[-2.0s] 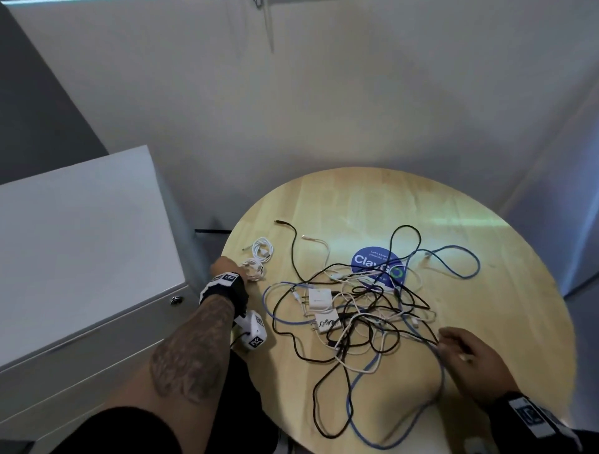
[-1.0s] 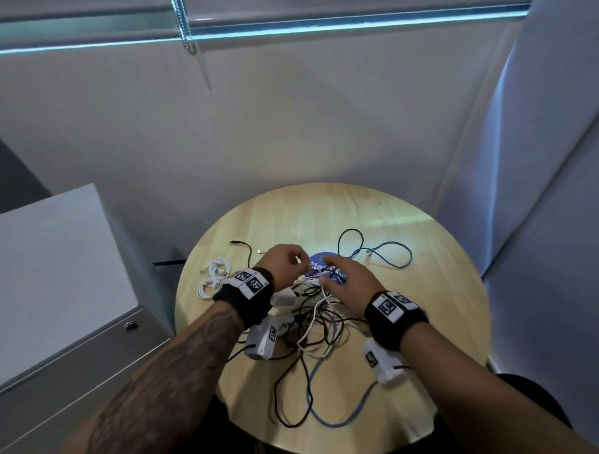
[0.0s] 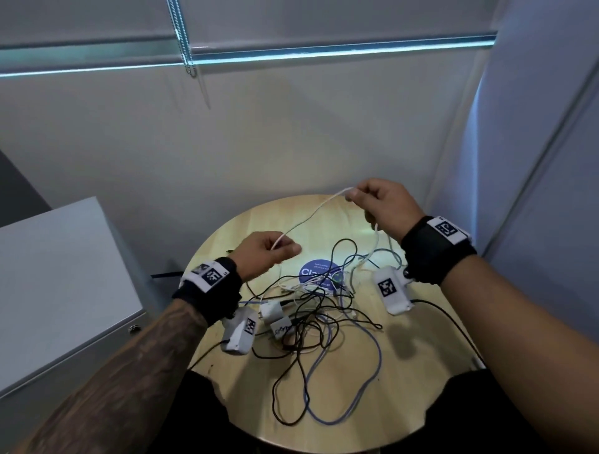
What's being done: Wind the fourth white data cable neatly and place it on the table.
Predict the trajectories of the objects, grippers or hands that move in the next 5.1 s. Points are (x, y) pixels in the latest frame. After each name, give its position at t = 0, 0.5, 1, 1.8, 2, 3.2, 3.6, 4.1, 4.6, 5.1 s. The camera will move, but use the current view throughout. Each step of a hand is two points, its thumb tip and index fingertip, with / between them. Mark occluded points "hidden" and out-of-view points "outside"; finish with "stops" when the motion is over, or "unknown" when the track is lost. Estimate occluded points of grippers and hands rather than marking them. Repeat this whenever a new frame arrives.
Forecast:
white data cable: (323, 204) (347, 210) (328, 245) (321, 262) (321, 266) (315, 290) (287, 277) (317, 282) (307, 266) (308, 259)
left hand: (299, 245)/(297, 250) (310, 238)/(303, 264) (275, 255)/(282, 268) (310, 281)/(317, 300) (318, 288)/(330, 302) (319, 284)/(327, 303) (267, 248)/(276, 243) (305, 280)/(305, 303) (262, 260)/(258, 278) (228, 261)/(225, 275)
right hand: (351, 191)/(351, 200) (367, 192)/(378, 198) (363, 233)/(363, 236) (331, 252)/(326, 254) (328, 254)/(324, 253) (322, 286)/(321, 282) (313, 331)/(306, 327) (328, 275)/(326, 280) (347, 268)/(348, 267) (386, 242)/(391, 267)

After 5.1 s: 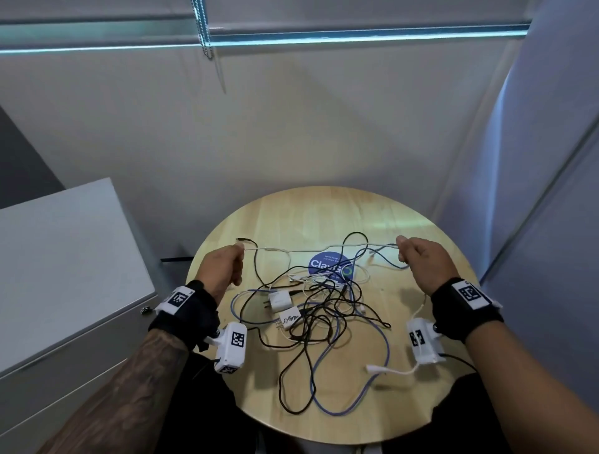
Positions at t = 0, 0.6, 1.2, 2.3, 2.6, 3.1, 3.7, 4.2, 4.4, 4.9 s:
white data cable: (323, 249) (319, 245) (303, 268) (325, 273) (294, 253) (310, 275) (286, 256) (314, 279) (315, 276) (306, 292)
left hand: (241, 247)/(238, 261) (300, 235)/(295, 255) (290, 231)/(300, 229) (319, 269)/(327, 304) (295, 247)/(306, 247) (304, 263)/(312, 274) (280, 239)/(294, 239) (311, 270)/(315, 295) (321, 271)/(309, 292) (315, 275)/(318, 295)
right hand: (403, 237)/(407, 262) (321, 250)/(315, 263) (303, 283)/(305, 298) (336, 243)/(331, 241) (317, 273)/(315, 286) (318, 282)/(317, 287) (305, 282)/(306, 303) (320, 276)/(316, 278) (320, 269)/(309, 268) (319, 283)/(315, 285)

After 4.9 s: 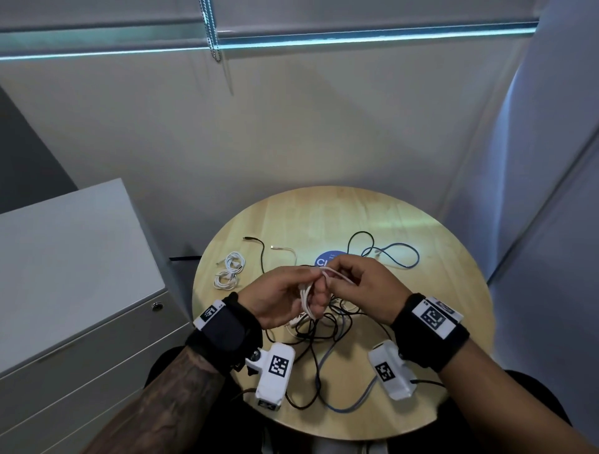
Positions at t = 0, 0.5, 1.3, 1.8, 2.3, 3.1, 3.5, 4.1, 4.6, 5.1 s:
white data cable: (312, 288) (319, 290) (323, 279) (319, 276) (322, 277) (320, 272) (326, 278) (321, 278) (318, 269) (319, 288)
left hand: (321, 272)/(324, 291) (337, 273)/(333, 292) (333, 271)/(340, 284) (317, 258)/(317, 277) (314, 257)/(312, 276) (314, 263)/(321, 261) (318, 260)/(320, 272) (326, 272)/(320, 279) (321, 267)/(332, 265) (322, 274)/(316, 282)
right hand: (325, 280)/(321, 282) (337, 282)/(335, 286) (334, 281)/(334, 282) (324, 270)/(324, 278) (335, 262)/(330, 254) (318, 267)/(318, 254) (327, 254)/(322, 258) (316, 274)/(322, 267) (316, 268)/(313, 258) (337, 237)/(330, 248)

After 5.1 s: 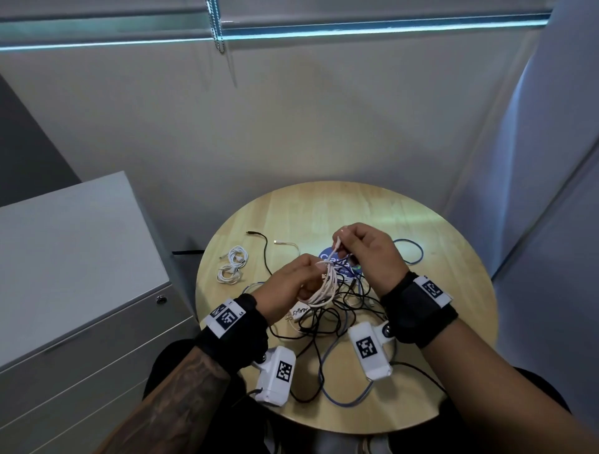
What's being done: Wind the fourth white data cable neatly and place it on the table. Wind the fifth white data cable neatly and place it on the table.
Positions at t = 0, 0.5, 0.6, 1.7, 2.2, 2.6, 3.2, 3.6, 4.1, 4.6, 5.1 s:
white data cable: (324, 283) (312, 262) (319, 262) (315, 260) (315, 258) (310, 266) (225, 286) (230, 290) stops
white data cable: (291, 245) (291, 245) (291, 245) (291, 245) (291, 245) (291, 245) (291, 245) (291, 245) (328, 243) (373, 209) (382, 177)
left hand: (328, 269)/(321, 276) (303, 244)/(310, 261) (311, 246)/(319, 260) (307, 244)/(317, 247) (306, 242)/(323, 248) (298, 263)/(304, 266) (221, 284)/(213, 283) (224, 289)/(218, 287) (310, 277)/(312, 275) (334, 247)/(333, 250) (332, 204)/(331, 207)
right hand: (342, 232)/(335, 243) (339, 247)/(341, 239) (331, 260)/(325, 255) (325, 257)/(318, 246) (331, 250)/(317, 239) (325, 260)/(316, 255) (389, 311)/(389, 304) (388, 312)/(387, 310) (377, 305)/(377, 307) (376, 303)/(377, 304) (357, 193)/(353, 203)

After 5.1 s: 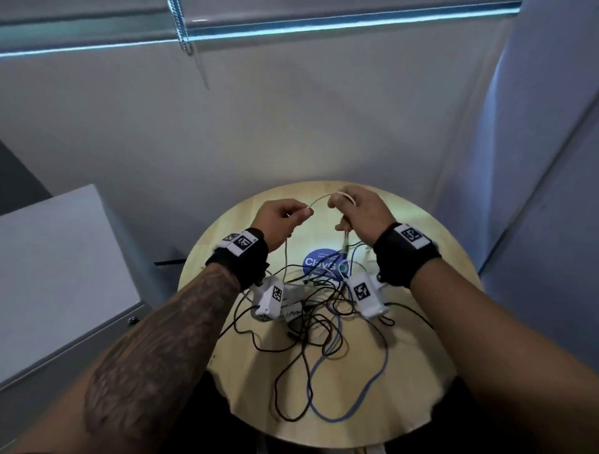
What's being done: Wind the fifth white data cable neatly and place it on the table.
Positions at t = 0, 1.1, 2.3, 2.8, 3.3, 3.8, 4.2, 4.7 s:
white data cable: (329, 195) (306, 185) (326, 235) (264, 268) (292, 305) (256, 298) (291, 290) (312, 280)
left hand: (309, 209)/(309, 211) (308, 210)/(307, 217) (295, 274)/(303, 286) (270, 210)/(275, 201) (321, 266)/(327, 267) (276, 232)/(281, 225) (304, 244)/(315, 242) (316, 269)/(327, 272)
right hand: (332, 197)/(329, 208) (337, 157)/(341, 165) (367, 171)/(373, 181) (315, 281)/(322, 291) (322, 261)/(320, 267) (312, 280)/(311, 290) (328, 255)/(327, 263) (342, 236)/(340, 244)

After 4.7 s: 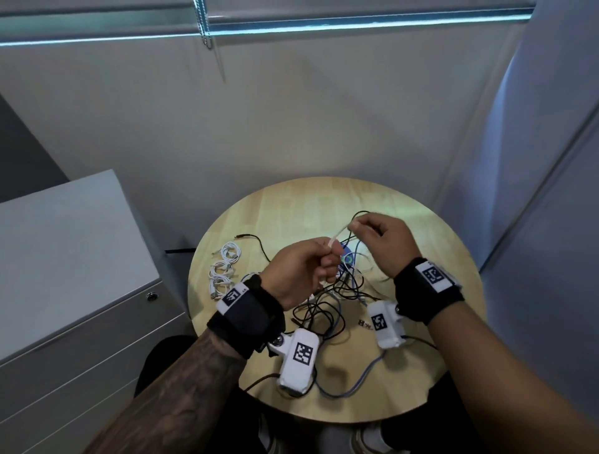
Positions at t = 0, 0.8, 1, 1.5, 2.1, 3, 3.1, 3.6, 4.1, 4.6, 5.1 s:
white data cable: (339, 234) (301, 278) (319, 287) (293, 263) (317, 262) (315, 263) (310, 264) (303, 270) (313, 272) (320, 278) (326, 284)
left hand: (328, 251)/(338, 253) (300, 253)/(310, 257) (326, 284)/(325, 298) (285, 244)/(296, 243) (310, 270)/(323, 282) (310, 263)/(321, 282) (302, 253)/(314, 267) (297, 265)/(306, 270) (307, 260)/(301, 277) (317, 265)/(321, 288) (323, 275)/(324, 294)
right hand: (352, 223)/(350, 230) (319, 299)/(330, 305) (321, 284)/(321, 288) (303, 296)/(300, 302) (327, 247)/(326, 251) (332, 250)/(329, 253) (324, 259)/(316, 260) (313, 276)/(312, 281) (318, 273)/(304, 267) (324, 282)/(328, 285) (329, 292)/(331, 293)

